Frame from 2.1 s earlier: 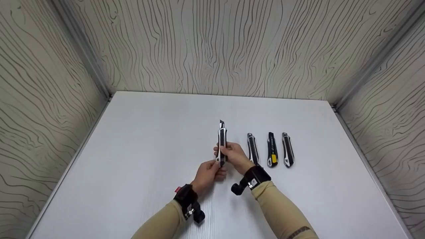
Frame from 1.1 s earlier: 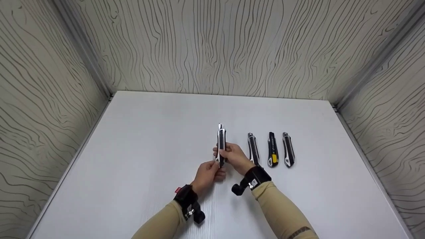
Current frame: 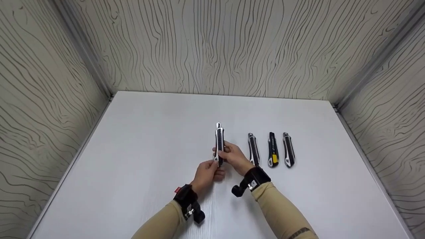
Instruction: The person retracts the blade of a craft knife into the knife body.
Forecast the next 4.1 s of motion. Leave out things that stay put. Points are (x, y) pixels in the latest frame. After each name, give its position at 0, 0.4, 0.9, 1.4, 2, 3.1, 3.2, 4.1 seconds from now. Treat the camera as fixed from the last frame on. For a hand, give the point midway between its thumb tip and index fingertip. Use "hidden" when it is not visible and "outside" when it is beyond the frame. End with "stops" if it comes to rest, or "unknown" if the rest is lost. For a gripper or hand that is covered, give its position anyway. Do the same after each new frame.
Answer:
silver and black craft knife: (220, 145) (221, 143) (221, 143) (221, 144) (233, 146) (236, 151) stops
left hand: (225, 169) (226, 168) (227, 168) (228, 169) (240, 170) (233, 169) stops
right hand: (222, 154) (224, 153) (223, 152) (226, 153) (239, 154) (241, 158) stops

